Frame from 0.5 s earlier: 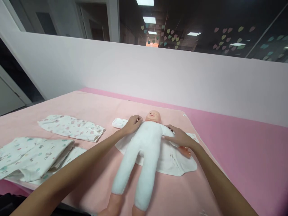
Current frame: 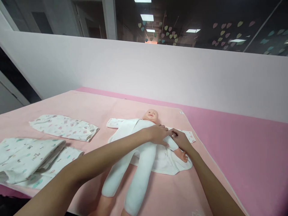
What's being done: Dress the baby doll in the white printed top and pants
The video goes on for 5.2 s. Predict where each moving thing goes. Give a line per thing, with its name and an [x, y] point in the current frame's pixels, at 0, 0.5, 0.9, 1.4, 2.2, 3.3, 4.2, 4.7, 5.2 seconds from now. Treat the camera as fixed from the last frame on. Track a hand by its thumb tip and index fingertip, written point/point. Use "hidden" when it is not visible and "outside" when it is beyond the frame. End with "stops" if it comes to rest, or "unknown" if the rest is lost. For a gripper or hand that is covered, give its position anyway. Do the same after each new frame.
white top with pink print: [158, 154] [154, 150] [155, 149] [157, 148] [155, 150] [163, 136] [165, 138] [165, 142] [165, 140]
baby doll: [143, 137] [139, 133] [139, 134] [141, 133] [149, 127] stops
left hand: [169, 145]/[171, 136] [160, 128]/[158, 123] [159, 129]/[161, 123] [164, 129]/[162, 124] [136, 121]/[141, 119] [121, 121]/[120, 119] [128, 133]/[123, 128] [124, 137]/[120, 134] [122, 124]/[118, 121]
right hand: [168, 133]/[168, 134] [166, 134]/[169, 136] [173, 132]/[174, 136] [168, 130]/[171, 134] [155, 128]/[156, 132] [176, 129]/[178, 130] [167, 144]/[170, 145] [178, 147]/[177, 142] [182, 133]/[177, 135]

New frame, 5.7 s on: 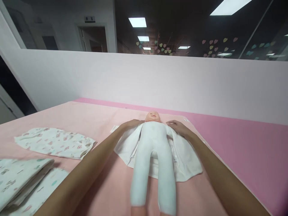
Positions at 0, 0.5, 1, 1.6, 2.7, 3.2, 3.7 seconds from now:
left hand: [145, 121]/[142, 125] [142, 120]/[139, 124] [137, 125]/[134, 128] [120, 129]/[118, 130] [125, 135]/[123, 125] [107, 147]/[106, 142] [90, 150]/[85, 144]
right hand: [168, 124]/[168, 124] [173, 126]/[174, 128] [177, 129]/[180, 131] [195, 142]/[201, 144] [192, 147]/[194, 146] [193, 153]/[194, 153] [206, 156]/[204, 150]

